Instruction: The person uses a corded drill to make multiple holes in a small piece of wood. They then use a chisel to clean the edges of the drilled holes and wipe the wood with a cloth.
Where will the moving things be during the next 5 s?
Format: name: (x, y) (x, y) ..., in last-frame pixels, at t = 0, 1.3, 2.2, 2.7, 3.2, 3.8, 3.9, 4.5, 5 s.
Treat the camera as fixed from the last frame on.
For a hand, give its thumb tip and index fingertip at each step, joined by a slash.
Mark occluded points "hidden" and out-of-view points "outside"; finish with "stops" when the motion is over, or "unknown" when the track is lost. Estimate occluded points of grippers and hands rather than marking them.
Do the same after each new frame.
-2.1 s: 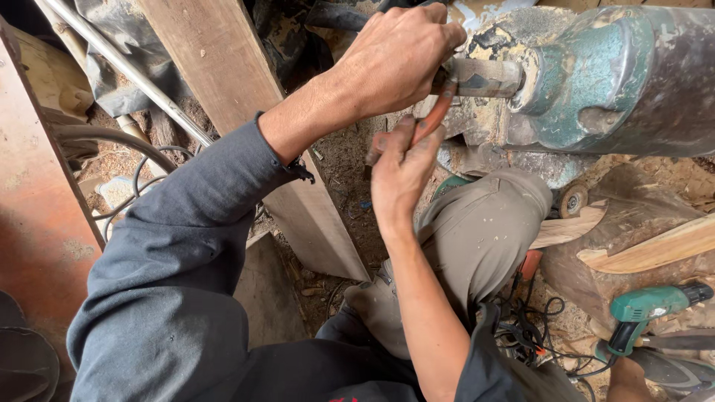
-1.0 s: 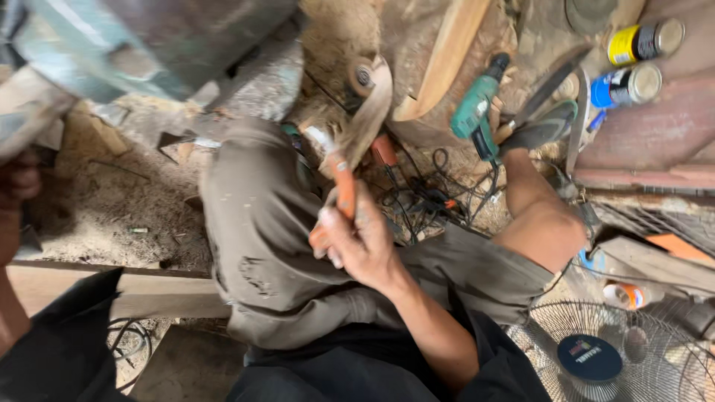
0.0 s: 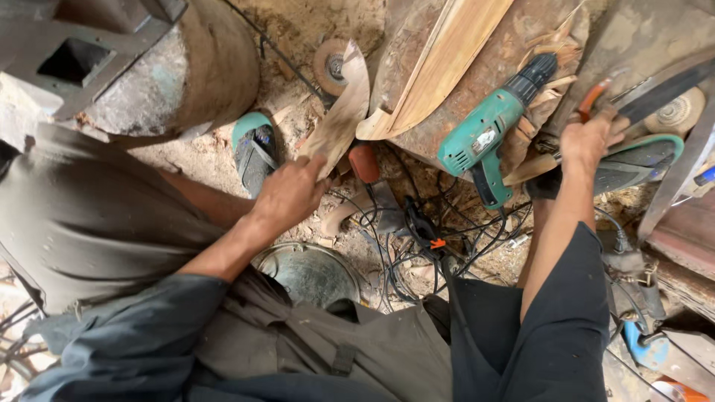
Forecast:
orange-handled curved knife: (592, 98) (579, 116) stops
curved flat wooden piece: (338, 121) (347, 142) (461, 180) outside stops
left hand: (326, 183)/(322, 160) (338, 111)/(340, 93) (377, 151)/(384, 106) (435, 258)/(429, 258) (536, 349)/(536, 347) (325, 331)/(335, 318) (243, 296)/(253, 283) (273, 197)/(269, 187) (228, 258)/(206, 256)
right hand: (578, 115)/(609, 105) (372, 221)/(382, 189) (458, 181)/(487, 164) (419, 304)/(444, 282) (511, 380)/(529, 381) outside outside/(502, 400) (348, 359)/(351, 348) outside

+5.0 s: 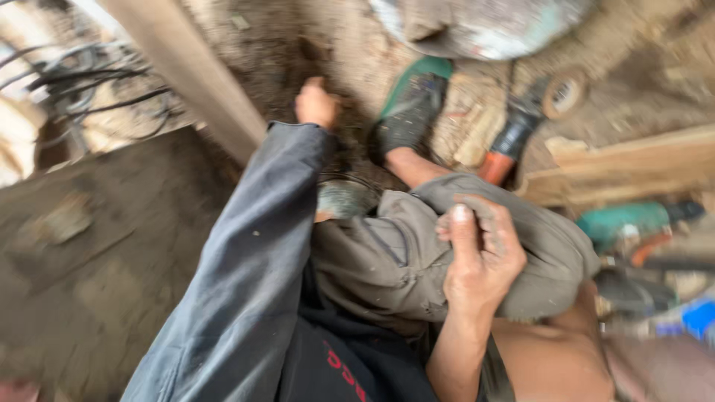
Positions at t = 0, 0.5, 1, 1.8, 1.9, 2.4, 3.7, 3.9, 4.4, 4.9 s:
left hand: (349, 84)/(331, 66) (356, 264)/(360, 245) (202, 257)/(204, 235) (259, 296)/(267, 289) (318, 390)/(322, 379) outside outside outside (283, 307)/(295, 300) (299, 303)/(310, 294)
right hand: (458, 216)/(459, 207) (422, 307)/(424, 294) outside outside/(253, 393) outside outside outside outside outside (364, 365)/(374, 361)

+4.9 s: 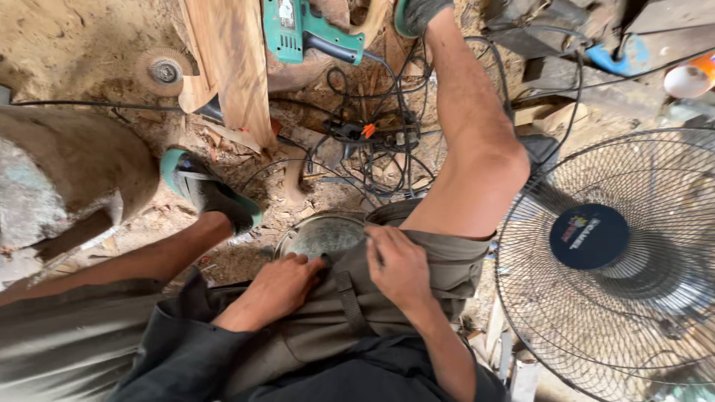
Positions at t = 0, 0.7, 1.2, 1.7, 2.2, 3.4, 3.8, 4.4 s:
orange-handled curved knife: (306, 171) (306, 171) (306, 171) (306, 171) (306, 171) (306, 171) outside outside
thin black flexible strip: hidden hidden hidden hidden (300, 179) outside outside (137, 63)
left hand: (318, 282)/(317, 269) (33, 301)/outside outside (185, 368)/(171, 351) (222, 242)/(222, 237) (130, 61)/(146, 50) (113, 16)/outside outside
right hand: (370, 242)/(369, 232) (332, 233)/(332, 223) (325, 257)/(302, 241) (334, 303)/(312, 303) (310, 179)/(313, 171) outside outside (296, 97)/(281, 88)

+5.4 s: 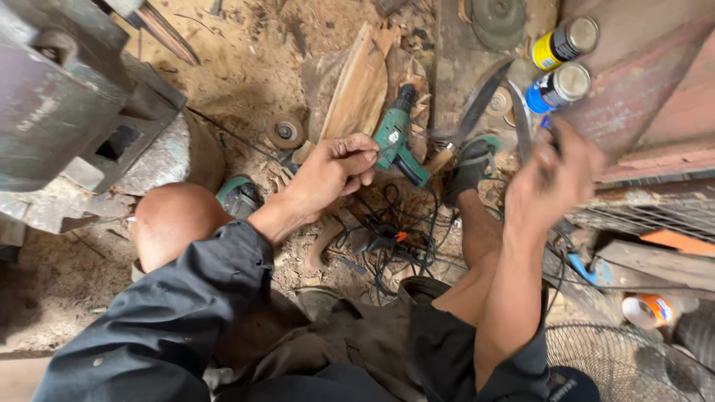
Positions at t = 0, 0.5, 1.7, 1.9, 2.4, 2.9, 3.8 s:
orange-handled curved knife: (542, 170) (404, 163) (399, 167) (401, 169) (389, 173) (375, 177) hidden
thin black flexible strip: (405, 103) (450, 88) (440, 96) (442, 97) (396, 182) (417, 99) (432, 109)
left hand: (373, 156)/(381, 155) (382, 161)/(391, 155) (385, 168)/(393, 162) (385, 171)/(395, 165) (374, 195)/(385, 183) (354, 183)/(364, 179) (366, 202)/(373, 201)
right hand: (527, 145)/(538, 133) (404, 162)/(403, 133) (408, 159)/(407, 142) (408, 157)/(408, 141) (491, 122)/(483, 120) (377, 160)/(368, 136) (430, 140)/(427, 147)

